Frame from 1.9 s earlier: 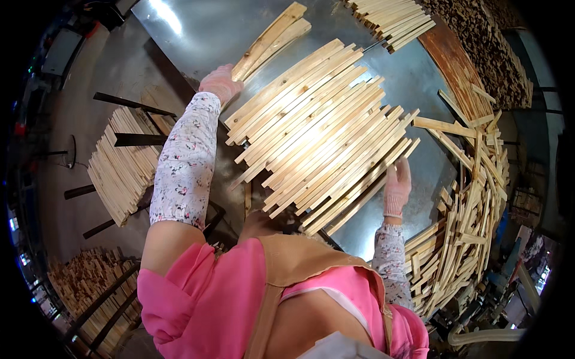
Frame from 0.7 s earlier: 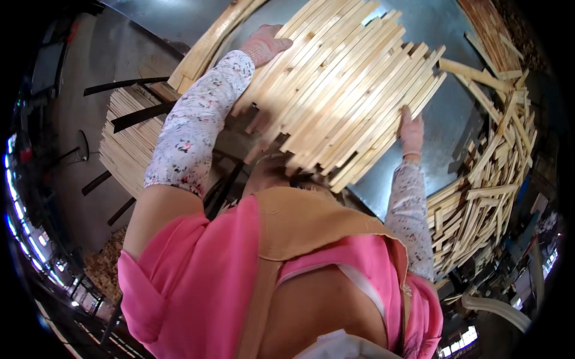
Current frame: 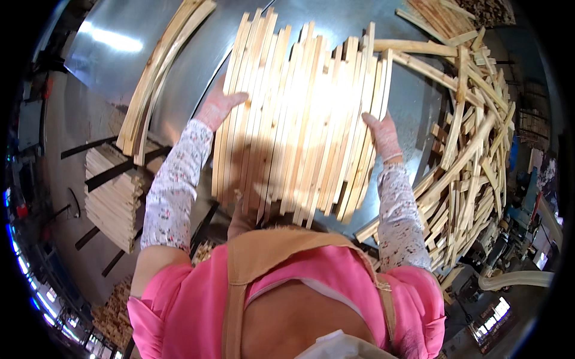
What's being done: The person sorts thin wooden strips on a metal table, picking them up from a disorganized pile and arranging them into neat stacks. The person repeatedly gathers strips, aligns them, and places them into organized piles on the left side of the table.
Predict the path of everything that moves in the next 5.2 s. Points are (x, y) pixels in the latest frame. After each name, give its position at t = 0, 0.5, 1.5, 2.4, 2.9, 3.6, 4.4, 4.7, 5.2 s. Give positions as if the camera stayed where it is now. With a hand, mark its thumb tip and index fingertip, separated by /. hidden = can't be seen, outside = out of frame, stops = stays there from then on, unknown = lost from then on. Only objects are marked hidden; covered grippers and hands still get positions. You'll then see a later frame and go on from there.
large batch of aligned wooden strips: (301, 117) (329, 83) (298, 126) (286, 104) (289, 106) (288, 79) (274, 106) (273, 95) (273, 95)
small bunch of wooden strips: (160, 72) (160, 72) (160, 72) (160, 72) (160, 72) (160, 72) (169, 55) (167, 54) (162, 63)
knotty wooden strip: hidden hidden hidden hidden (126, 65) (195, 295) hidden hidden hidden
left hand: (248, 95)/(235, 74) (239, 51)/(233, 25) (219, 122)/(224, 100) (202, 86)/(187, 70) (127, 127)/(114, 126) (199, 291)/(204, 292) (151, 85)/(135, 80) (162, 81)/(144, 74) (172, 86)/(155, 80)
right hand: (364, 113)/(372, 103) (432, 96)/(439, 79) (366, 169)/(373, 155) (337, 158)/(345, 148) (344, 150)/(352, 141) (339, 133)/(349, 126) (340, 154)/(354, 146) (337, 159)/(355, 148) (337, 160)/(355, 150)

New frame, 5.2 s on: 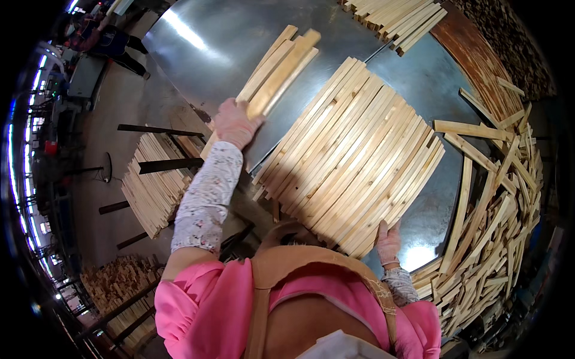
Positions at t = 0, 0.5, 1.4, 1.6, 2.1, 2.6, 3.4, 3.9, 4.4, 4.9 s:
large batch of aligned wooden strips: (350, 154) (350, 154) (350, 154) (350, 154) (350, 154) (337, 150) (252, 57) (252, 51) (255, 56) (249, 63)
small bunch of wooden strips: (252, 88) (249, 95) (261, 92) (282, 90) (267, 87) (268, 87) hidden hidden hidden hidden
pale wooden strip: (270, 90) (281, 99) (299, 115) (295, 111) hidden hidden hidden hidden hidden hidden
left hand: (258, 114)/(242, 102) (268, 128)/(256, 115) (253, 110)/(244, 97) (265, 124)/(258, 98) (258, 126)/(247, 95) (264, 114)/(250, 81) (246, 84)/(246, 67) (256, 92)/(256, 77) (266, 109)/(261, 85) (230, 89)/(220, 62)
right hand: (382, 221)/(399, 215) (383, 222)/(400, 214) (274, 148)/(286, 135) (275, 140)/(281, 130) (270, 157)/(281, 152) (371, 186)/(379, 187) (315, 52)/(330, 44) (318, 14)/(327, 16) (333, 42)/(341, 42) (283, 98)/(307, 94)

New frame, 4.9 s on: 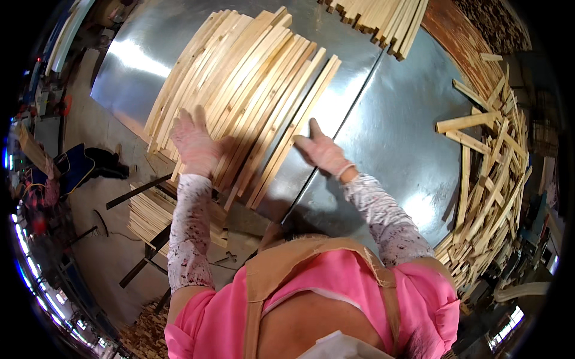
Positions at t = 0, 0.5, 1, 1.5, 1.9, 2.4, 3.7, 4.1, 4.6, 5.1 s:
large batch of aligned wooden strips: (239, 103) (231, 88) (234, 100) stops
thin wooden strip: (466, 171) (466, 171) (419, 172) (444, 199) (437, 211) hidden hidden hidden hidden hidden
few gathered wooden strips: (469, 121) (469, 121) (469, 121) (479, 124) (442, 115) (379, 186) (313, 144) (315, 139) (291, 112) hidden
flat tan wooden strip: hidden (481, 193) (481, 193) (481, 193) (481, 193) (435, 166) (325, 150) (330, 151) (301, 133) (410, 174)
pale wooden strip: hidden hidden hidden hidden hidden hidden hidden hidden (272, 112) (497, 108)
left hand: (224, 138)/(202, 109) (217, 133)/(191, 107) (396, 198)/(397, 190) (444, 143)/(446, 121) (407, 142)/(407, 122) (371, 211)/(370, 204) (307, 172)/(300, 167) (306, 173)/(299, 166) (270, 185)/(265, 171) (483, 125)/(478, 95)
right hand: (295, 141)/(314, 124) (349, 141)/(355, 125) (415, 200)/(423, 192) (430, 200)/(426, 202) (427, 228)/(425, 220) (422, 186)/(431, 173) (312, 177)/(311, 168) (318, 174)/(320, 165) (281, 163)/(293, 148) (386, 204)/(381, 192)

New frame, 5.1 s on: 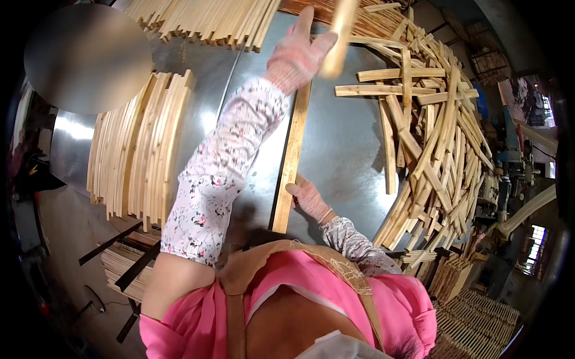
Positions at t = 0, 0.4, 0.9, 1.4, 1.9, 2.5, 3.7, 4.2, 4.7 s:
flat tan wooden strip: (294, 148) (241, 148) hidden hidden hidden hidden hidden hidden hidden
thin wooden strip: hidden hidden (421, 181) (370, 178) (289, 172) hidden hidden hidden hidden
flat wooden strip: hidden hidden hidden hidden (402, 170) (293, 179) (235, 150) hidden hidden
pair of wooden strips: hidden hidden hidden hidden hidden hidden (380, 108) (387, 105) (384, 94)
left hand: (328, 55)/(318, 35) (239, 154)/(225, 147) (138, 159)/(124, 139) (355, 196)/(347, 176) (247, 196)/(238, 185) (274, 206)/(263, 194) (241, 194)/(220, 173) (130, 191)/(117, 176) (182, 155)/(168, 136)
right hand: (289, 188)/(285, 180) (317, 155)/(319, 138) (369, 175)/(364, 178) (345, 193)/(347, 185) (400, 178)/(408, 170) (320, 179)/(319, 172) (236, 153)/(236, 157) (381, 159)/(395, 145) (383, 129)/(397, 116)

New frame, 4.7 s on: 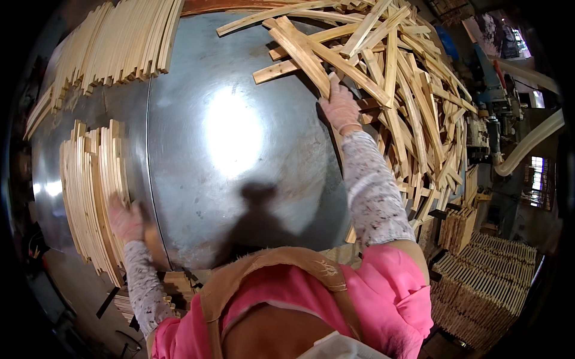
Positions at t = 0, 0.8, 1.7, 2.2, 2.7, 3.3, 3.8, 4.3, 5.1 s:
pair of wooden strips: (307, 61) (226, 146) (119, 255) hidden hidden hidden hidden hidden hidden
tan wooden strip: hidden (284, 80) (159, 202) (136, 200) hidden hidden hidden hidden hidden
wide tan wooden strip: hidden hidden (135, 215) (114, 223) (219, 114) hidden hidden hidden hidden
knotty wooden strip: hidden hidden hidden hidden (262, 13) (291, 0) (261, 34) (238, 159) hidden
handful of wooden strips: hidden hidden hidden hidden (305, 51) (305, 51) (327, 122) (342, 157) (342, 157)
left hand: (134, 204)/(116, 192) (217, 160)/(249, 155) (159, 262)/(163, 252) (120, 252)/(133, 243) (208, 183)/(211, 171) (247, 43)/(239, 28) (238, 101)/(227, 90) (246, 198)/(234, 179) (167, 214)/(150, 199)
right hand: (326, 99)/(338, 79) (300, 114)/(303, 105) (165, 232)/(168, 224) (150, 246)/(154, 220) (227, 167)/(231, 155) (340, 14)/(350, 7) (302, 111)/(315, 109) (245, 162)/(246, 157) (295, 101)/(306, 94)

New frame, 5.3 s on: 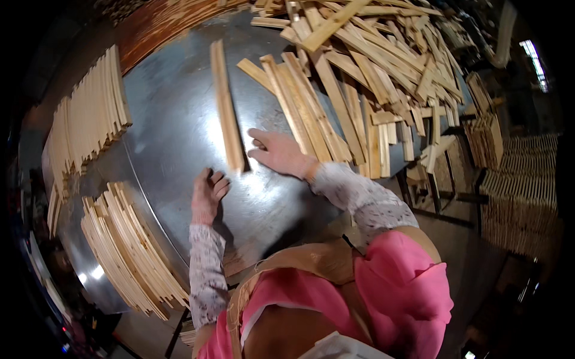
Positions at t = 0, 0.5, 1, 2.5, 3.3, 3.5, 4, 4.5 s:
handful of wooden strips: (304, 109) (304, 109) (303, 127) (190, 217) hidden hidden hidden hidden
thin wooden strip: (226, 106) (161, 230) hidden hidden hidden hidden hidden hidden
long flat wooden strip: (334, 94) (320, 94) (251, 181) (177, 226) hidden hidden hidden hidden
wide tan wooden strip: hidden hidden hidden hidden (151, 230) (271, 118) (446, 166) hidden
pale wooden strip: hidden hidden hidden (275, 126) (275, 126) (266, 128) (246, 132) (245, 132)
left hand: (205, 181)/(208, 175) (180, 248)/(169, 251) (242, 228)/(236, 223) (193, 242)/(198, 233) (191, 259)/(186, 247) (282, 182)/(264, 163) (263, 141)/(247, 130) (260, 145)/(246, 136)
right hand: (258, 137)/(263, 119) (327, 131)/(336, 111) (286, 143)/(302, 116) (196, 217)/(198, 212) (188, 242)/(193, 243) (305, 177)/(298, 164) (439, 175)/(436, 176) (431, 170)/(430, 172)

